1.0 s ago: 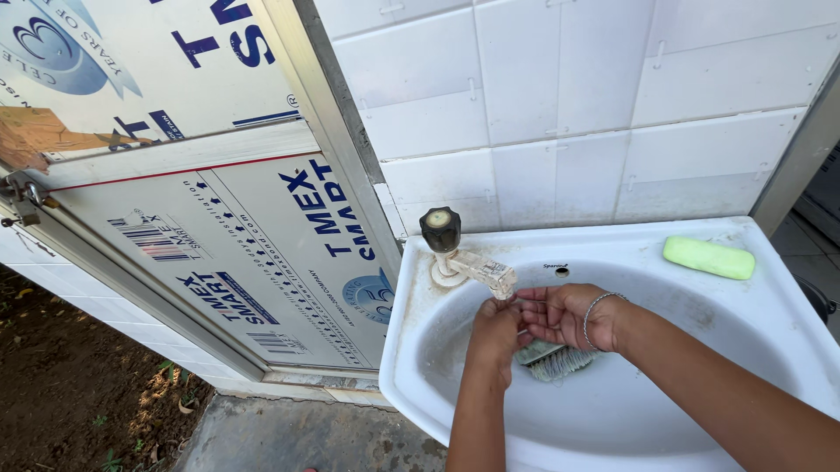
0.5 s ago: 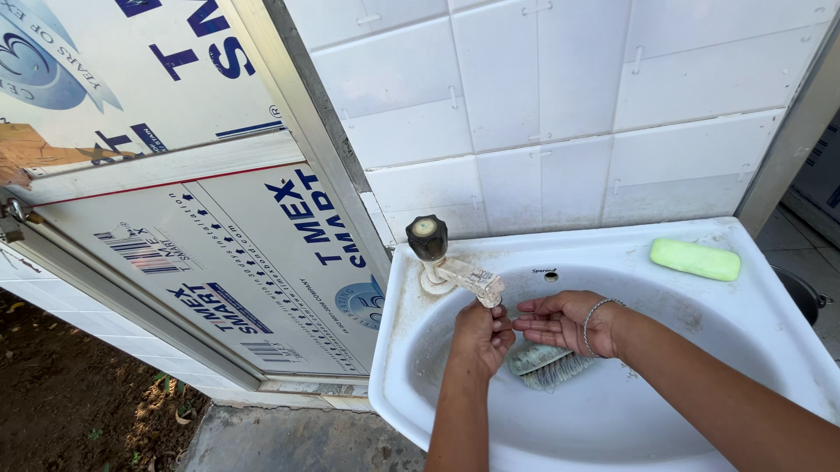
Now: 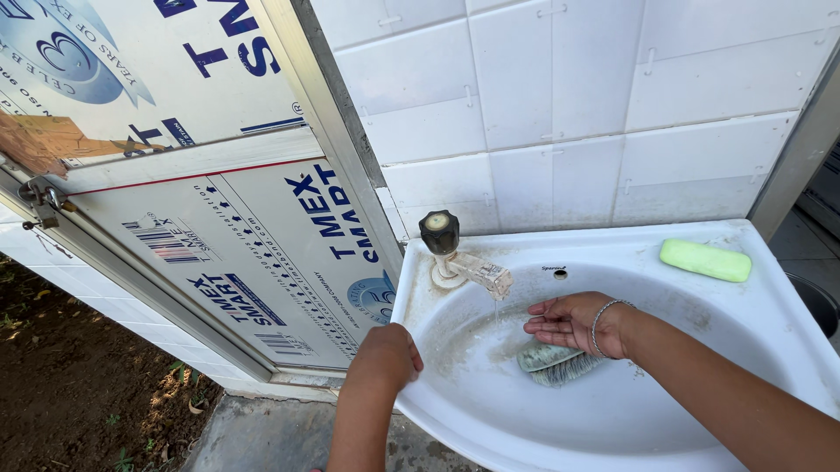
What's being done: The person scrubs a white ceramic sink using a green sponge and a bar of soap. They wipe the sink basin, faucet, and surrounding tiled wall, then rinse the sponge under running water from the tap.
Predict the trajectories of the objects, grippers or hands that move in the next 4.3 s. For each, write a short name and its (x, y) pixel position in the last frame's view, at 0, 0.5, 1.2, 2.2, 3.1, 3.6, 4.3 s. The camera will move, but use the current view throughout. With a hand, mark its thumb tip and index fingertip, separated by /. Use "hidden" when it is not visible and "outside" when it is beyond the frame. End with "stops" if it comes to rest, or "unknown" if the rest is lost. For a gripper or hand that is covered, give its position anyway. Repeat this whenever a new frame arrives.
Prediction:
pale green scrub brush: (558, 361) (558, 361) (558, 361) (488, 351) (624, 335) (636, 332) (646, 330)
left hand: (411, 377)/(418, 373) (464, 323)/(441, 279) (457, 349)/(435, 297) (465, 368)/(446, 351) (473, 311)/(478, 304) (553, 256)/(568, 262) (571, 229)/(574, 232)
right hand: (547, 311)/(534, 313) (531, 304)/(515, 296) (470, 299)/(456, 301) (482, 374)/(508, 359) (620, 394)/(631, 333) (625, 398)/(629, 332) (627, 399)/(634, 338)

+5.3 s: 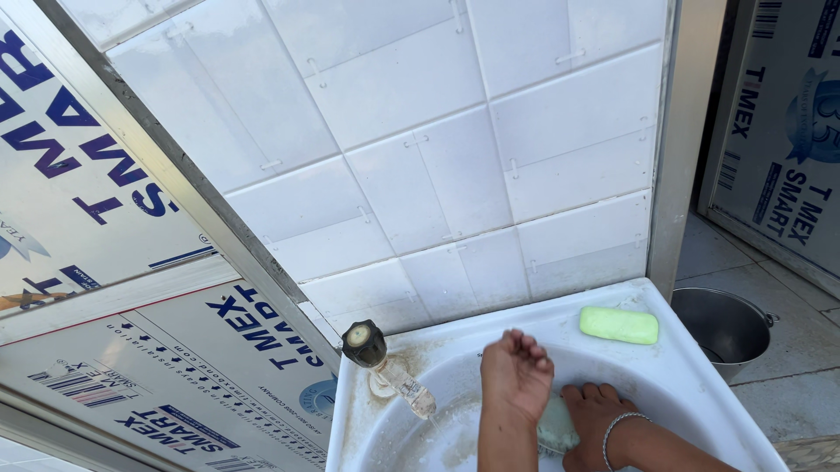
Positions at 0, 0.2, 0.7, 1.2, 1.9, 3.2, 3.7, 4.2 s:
pale green scrub brush: (558, 425) (553, 424) (559, 422) (555, 423) (555, 423) (535, 443) (516, 386) (444, 237)
left hand: (512, 331)/(518, 334) (400, 241)/(407, 235) (508, 346)/(496, 344) (421, 403)/(429, 400) (339, 291)/(325, 282) (394, 330)/(387, 323) (385, 348)/(332, 345) (399, 394)/(365, 370)
right hand: (573, 466)/(569, 393) (572, 468)/(569, 395) (575, 466)/(571, 397) (576, 469)/(572, 395) (574, 465)/(571, 393) (440, 426)/(440, 350) (525, 433)/(535, 358) (460, 272)/(460, 206)

